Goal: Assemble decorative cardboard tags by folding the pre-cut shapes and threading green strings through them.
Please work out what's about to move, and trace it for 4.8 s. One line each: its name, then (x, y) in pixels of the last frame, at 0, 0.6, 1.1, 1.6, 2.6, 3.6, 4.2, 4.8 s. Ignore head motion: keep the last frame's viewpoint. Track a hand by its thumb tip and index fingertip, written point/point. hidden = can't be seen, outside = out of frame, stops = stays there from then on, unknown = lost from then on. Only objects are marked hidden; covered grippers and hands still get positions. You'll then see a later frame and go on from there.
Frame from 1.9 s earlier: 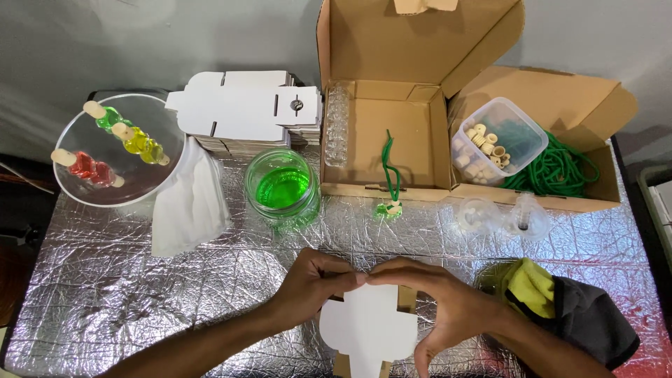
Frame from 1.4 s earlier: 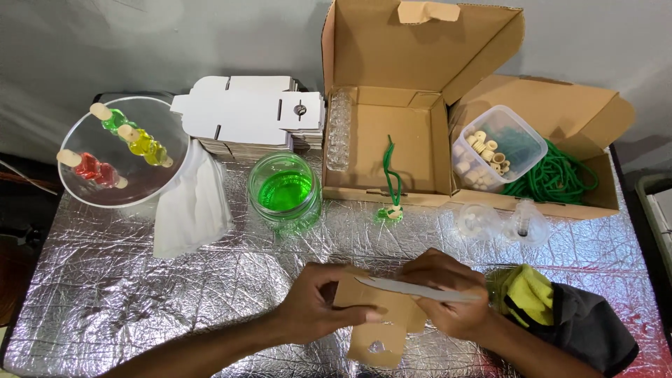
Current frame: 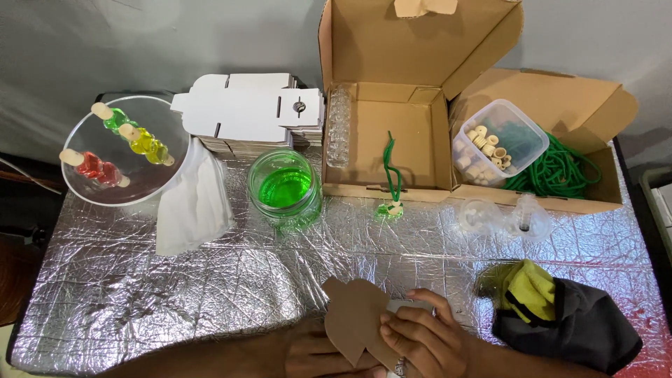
white and brown die-cut cardboard blank: (360, 325) (369, 328) (374, 351) (381, 337) (393, 285) (380, 306) (368, 306) (371, 328)
left hand: (382, 347)/(397, 330) (367, 352)/(378, 327) (370, 346)/(366, 340) (366, 317)/(347, 318) (351, 285)/(361, 271) (355, 268)/(364, 262) (369, 286)/(348, 290) (379, 300)/(353, 310)
right hand: (390, 360)/(385, 332) (399, 334)/(392, 329) (384, 336)/(397, 343) (406, 310)/(410, 309) (434, 267)/(389, 237) (392, 309)/(382, 274) (425, 290)/(386, 285) (387, 301)/(397, 309)

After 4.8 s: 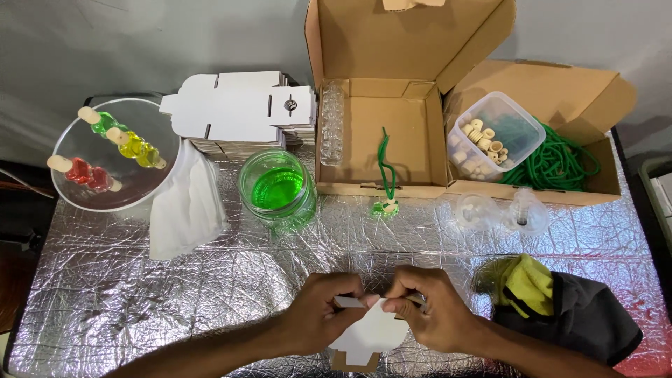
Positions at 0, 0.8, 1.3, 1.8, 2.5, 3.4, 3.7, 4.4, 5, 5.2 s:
white and brown die-cut cardboard blank: (368, 329) (362, 309) (388, 303) (371, 299) (374, 317) (378, 323) (373, 323) (378, 336) (359, 308) (366, 314)
left hand: (374, 300)/(349, 311) (340, 245)/(346, 272) (367, 297)/(365, 282) (359, 271)/(362, 269) (356, 281)/(365, 270) (345, 291)/(371, 277) (370, 290)/(344, 307) (374, 301)/(328, 319) (345, 253)/(327, 283) (356, 291)/(373, 267)
right hand: (383, 300)/(394, 309) (382, 336)/(366, 287) (403, 282)/(396, 274) (396, 277)/(387, 265) (398, 284)/(375, 275) (389, 306)/(380, 287) (385, 309)/(388, 302) (380, 313)/(396, 315) (387, 320)/(373, 261) (397, 291)/(385, 268)

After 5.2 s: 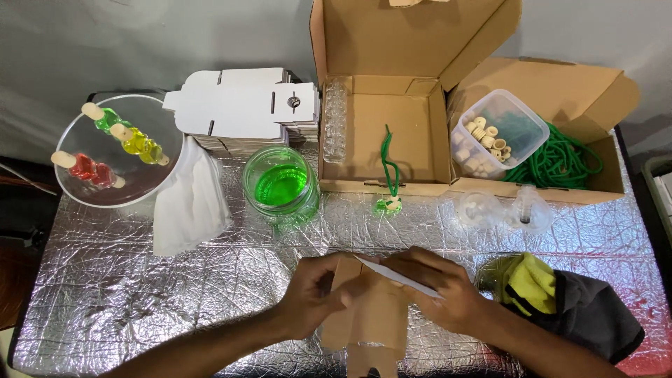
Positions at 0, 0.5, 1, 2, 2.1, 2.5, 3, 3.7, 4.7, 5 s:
white and brown die-cut cardboard blank: (370, 310) (389, 315) (366, 325) (376, 338) (373, 337) (374, 313) (377, 300) (368, 301) (354, 317) (359, 298)
left hand: (360, 288)/(376, 263) (374, 326)/(362, 323) (378, 311)/(378, 300) (375, 318)/(362, 325) (370, 313)/(359, 323) (363, 286)/(362, 285) (362, 263)/(353, 236) (355, 259)/(350, 274) (370, 274)/(333, 297) (353, 251)/(355, 246)
right hand: (400, 287)/(388, 264) (409, 283)/(412, 295) (386, 309)/(374, 289) (381, 321)/(412, 330) (382, 319)/(393, 324) (401, 269)/(392, 281) (397, 274)/(399, 222) (408, 276)/(414, 293) (380, 293)/(378, 286) (401, 267)/(401, 276)

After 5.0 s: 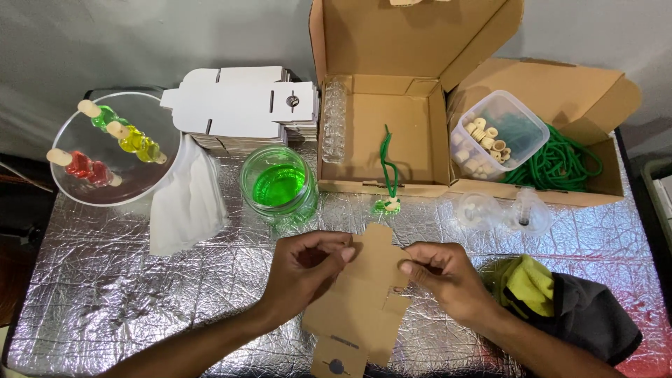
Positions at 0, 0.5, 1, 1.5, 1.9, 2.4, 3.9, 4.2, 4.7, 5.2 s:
white and brown die-cut cardboard blank: (357, 299) (366, 322) (386, 311) (376, 318) (383, 313) (370, 303) (364, 311) (368, 324) (360, 332) (364, 328)
left hand: (351, 252)/(354, 247) (355, 289)/(362, 287) (363, 265)/(363, 254) (362, 275)/(341, 283) (366, 272)/(339, 282) (358, 256)/(351, 251) (350, 256)/(354, 255) (369, 277)/(370, 273) (370, 283)/(372, 280) (366, 272)/(365, 273)
right hand: (399, 268)/(400, 278) (389, 281)/(377, 276) (397, 271)/(404, 292) (385, 285)/(390, 296) (394, 267)/(423, 278) (409, 261)/(392, 254) (398, 268)/(390, 267) (390, 277)/(386, 268) (383, 295)/(378, 282) (382, 287)/(382, 265)

